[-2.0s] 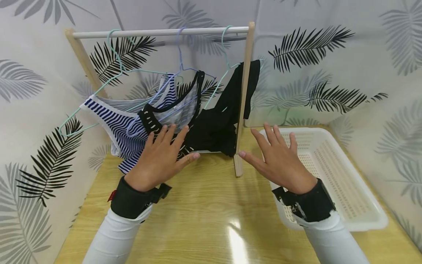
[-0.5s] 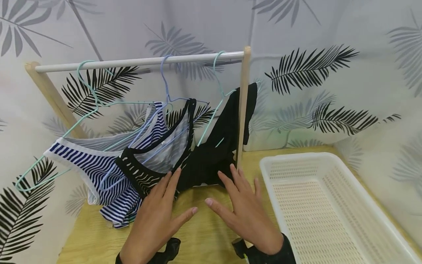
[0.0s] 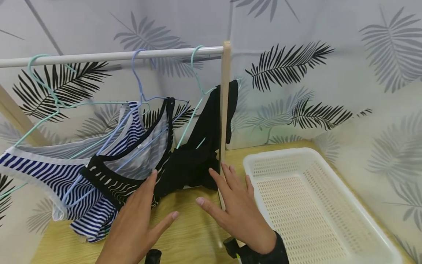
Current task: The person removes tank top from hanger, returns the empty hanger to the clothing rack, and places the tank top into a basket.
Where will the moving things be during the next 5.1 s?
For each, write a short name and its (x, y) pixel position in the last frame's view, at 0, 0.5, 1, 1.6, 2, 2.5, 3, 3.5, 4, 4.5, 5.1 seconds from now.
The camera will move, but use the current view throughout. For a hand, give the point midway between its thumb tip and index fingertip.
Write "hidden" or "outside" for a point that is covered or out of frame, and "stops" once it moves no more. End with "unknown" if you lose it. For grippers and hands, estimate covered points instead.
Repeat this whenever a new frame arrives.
black tank top: (199, 153) (199, 153) (199, 153) (199, 153) (199, 153) (201, 152) (203, 149) (205, 145) (197, 142) (180, 150) (167, 181)
teal wire hanger: (202, 98) (202, 98) (202, 98) (202, 98) (202, 98) (204, 98) (211, 95) (212, 92) (182, 73) (138, 82) (104, 130)
left hand: (176, 185) (174, 186) (170, 184) (169, 159) (165, 159) (166, 151) (176, 137) (178, 131) (149, 131) (101, 157) (63, 198)
right hand: (208, 178) (204, 178) (208, 176) (208, 167) (213, 155) (215, 148) (213, 149) (212, 149) (211, 150) (210, 150) (214, 149)

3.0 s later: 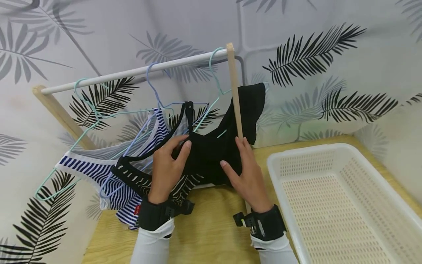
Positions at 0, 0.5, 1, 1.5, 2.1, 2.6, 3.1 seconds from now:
black tank top: (219, 149) (220, 146) (210, 143) (191, 152) (178, 181) (174, 198) hidden
teal wire hanger: (221, 98) (220, 94) (188, 81) (148, 95) (126, 136) (107, 172) hidden
left hand: (192, 138) (193, 133) (166, 135) (127, 158) (100, 191) (70, 230) unknown

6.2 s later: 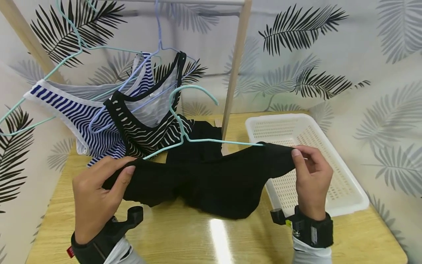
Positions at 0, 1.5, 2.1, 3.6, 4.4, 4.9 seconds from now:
black tank top: (208, 180) (210, 178) (208, 178) (205, 178) (197, 181) (196, 181)
teal wire hanger: (185, 142) (181, 143) (178, 143) (178, 127) (195, 128) (194, 127)
left hand: (140, 160) (137, 161) (133, 162) (139, 154) (152, 153) (152, 152)
right hand: (288, 148) (274, 156) (278, 158) (263, 157) (236, 168) (249, 181)

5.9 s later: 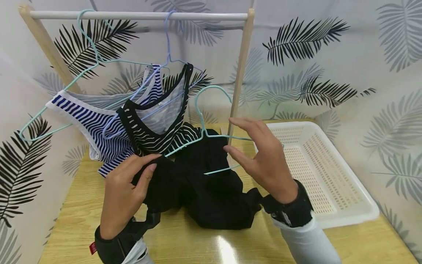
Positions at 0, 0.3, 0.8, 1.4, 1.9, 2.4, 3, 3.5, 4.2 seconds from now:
black tank top: (201, 186) (203, 187) (205, 187) (203, 187) (206, 187) (218, 200) (214, 230) (216, 232) (208, 209)
teal wire hanger: (205, 138) (217, 148) (227, 153) (236, 153) (255, 148) (277, 162) (299, 184) (306, 180) (325, 165)
left hand: (163, 160) (171, 162) (178, 163) (176, 166) (176, 167) (172, 193) (171, 247) (173, 239) (180, 178)
right hand: (228, 136) (216, 140) (216, 156) (235, 154) (253, 150) (276, 161) (295, 183) (300, 179) (320, 167)

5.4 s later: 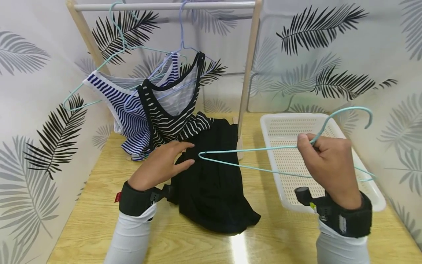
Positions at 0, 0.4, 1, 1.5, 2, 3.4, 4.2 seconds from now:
teal wire hanger: (307, 147) (284, 149) (260, 151) (239, 137) (215, 123) (181, 53) (218, 34)
left hand: (197, 152) (213, 154) (205, 163) (185, 156) (164, 148) (138, 89) (179, 66)
right hand: (304, 147) (282, 149) (258, 152) (249, 139) (249, 125) (244, 88) (244, 88)

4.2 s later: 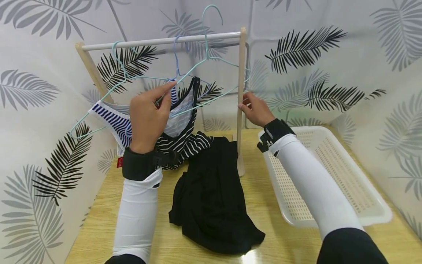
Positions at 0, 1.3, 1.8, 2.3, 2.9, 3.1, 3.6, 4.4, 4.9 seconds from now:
teal wire hanger: (208, 60) (217, 76) (219, 76) (219, 75) (216, 75) stops
left hand: (174, 90) (191, 103) (196, 106) (197, 107) (193, 110) (189, 111) (186, 110) (190, 107) (201, 106)

